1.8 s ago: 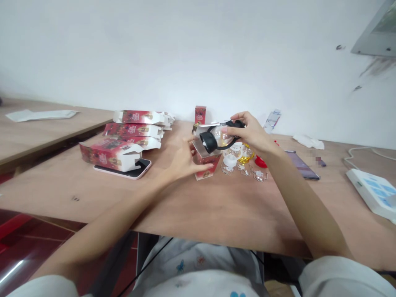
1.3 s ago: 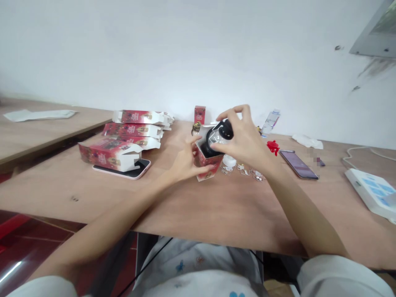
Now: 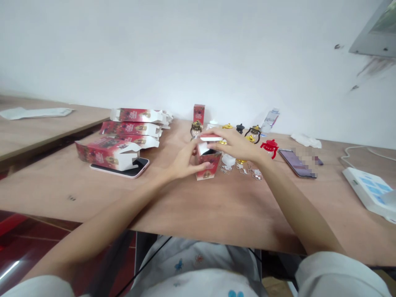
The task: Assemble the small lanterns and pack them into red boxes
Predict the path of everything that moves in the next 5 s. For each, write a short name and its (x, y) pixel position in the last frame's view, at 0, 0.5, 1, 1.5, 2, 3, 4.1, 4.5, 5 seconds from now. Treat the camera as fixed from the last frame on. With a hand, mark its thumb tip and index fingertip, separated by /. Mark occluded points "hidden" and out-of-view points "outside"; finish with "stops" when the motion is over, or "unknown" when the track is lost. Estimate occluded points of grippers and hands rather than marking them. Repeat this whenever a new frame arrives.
red lantern box: (207, 162) (206, 160) (212, 129) (216, 108) (207, 115) (211, 115) stops
small white lantern: (228, 162) (228, 162) (228, 162) (228, 162) (228, 162) (214, 138) (200, 149) (204, 154) (206, 157)
left hand: (209, 165)/(209, 141) (208, 158)/(197, 136) (207, 180)/(212, 161) (208, 178)/(211, 161) unknown
right hand: (207, 146)/(198, 134) (203, 150)/(193, 137) (211, 129)/(209, 105) (216, 111)/(219, 96) (209, 119)/(211, 102) (220, 142)/(230, 142) (219, 173)/(214, 173) (214, 178)/(211, 176) (220, 167)/(220, 160)

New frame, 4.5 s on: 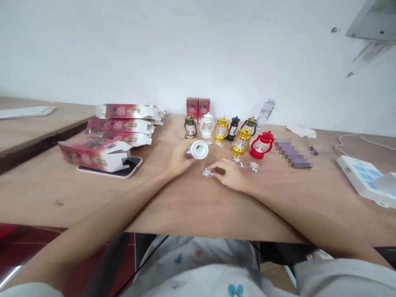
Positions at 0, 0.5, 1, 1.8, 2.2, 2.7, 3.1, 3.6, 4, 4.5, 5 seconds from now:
small white lantern: (198, 150) (201, 153) (203, 155) (204, 156) (205, 156) (205, 156) (201, 152) (197, 149) stops
left hand: (199, 156)/(199, 143) (201, 157)/(203, 147) (204, 159)/(206, 148) (202, 160)/(205, 148) (201, 160)/(206, 148) (204, 160)/(206, 149) (204, 157)/(202, 147) (201, 155)/(197, 144) stops
right hand: (210, 174)/(207, 172) (215, 162)/(216, 155) (211, 157)/(209, 158) (211, 158)/(208, 159) (212, 157)/(208, 157) (211, 156)/(211, 155) (216, 155)/(215, 155) (210, 169)/(204, 167) (208, 169)/(204, 165) (205, 150)/(208, 149) (204, 148)/(201, 145)

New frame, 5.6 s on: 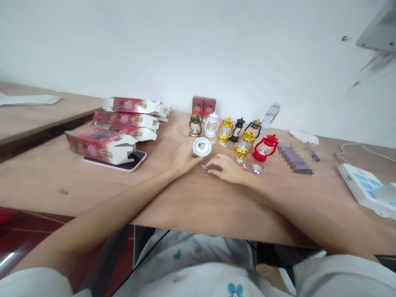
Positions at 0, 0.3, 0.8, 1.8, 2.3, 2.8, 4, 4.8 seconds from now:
small white battery cover: (210, 171) (210, 171) (210, 171) (210, 171) (210, 171) (203, 165) (206, 148) (203, 152)
right hand: (208, 172)/(205, 168) (208, 171)/(206, 169) (211, 153)/(210, 154) (202, 146)/(207, 138) (218, 156)/(217, 154) (203, 169)/(203, 165) (205, 148)/(211, 150) (207, 153)/(208, 155)

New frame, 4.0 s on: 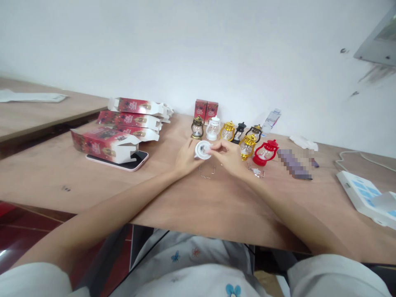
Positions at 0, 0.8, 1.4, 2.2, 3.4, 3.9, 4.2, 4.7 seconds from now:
small white lantern: (202, 150) (203, 151) (203, 151) (205, 153) (206, 155) (204, 152) (205, 154) (207, 158)
right hand: (207, 150)/(213, 152) (209, 155)/(209, 157) (208, 156)/(204, 159) (204, 155)/(212, 148) (205, 164)/(208, 155) (226, 164)/(221, 159) (226, 164)/(219, 163) (223, 164)/(221, 166)

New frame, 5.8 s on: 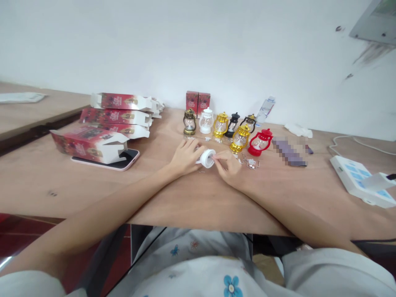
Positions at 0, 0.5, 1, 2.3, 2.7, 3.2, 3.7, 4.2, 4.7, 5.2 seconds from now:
small white lantern: (205, 158) (206, 158) (206, 159) (185, 139) (190, 140) (194, 143) (196, 143) stops
left hand: (204, 159)/(205, 151) (205, 159)/(206, 150) (204, 159)/(207, 150) (190, 135)/(187, 133) (192, 136)/(193, 135) (196, 138)/(198, 138) (198, 139)/(200, 138) stops
right hand: (216, 160)/(213, 159) (217, 164)/(211, 168) (217, 163)/(211, 166) (203, 172)/(194, 170) (214, 152)/(214, 152) (215, 150)/(218, 152) stops

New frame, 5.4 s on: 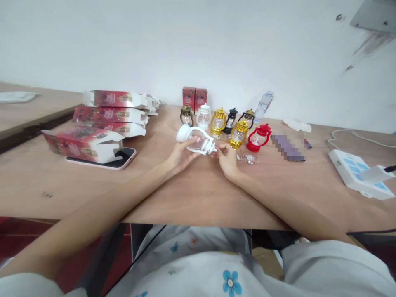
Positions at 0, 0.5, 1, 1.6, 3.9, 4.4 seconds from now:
red lantern box: (84, 144) (84, 144) (84, 144) (84, 144) (66, 125) (195, 18)
right hand: (214, 146)/(217, 148) (216, 145)/(219, 148) (215, 147)/(218, 149) (214, 149)/(216, 148) (95, 139)/(95, 114) (213, 69)/(239, 22)

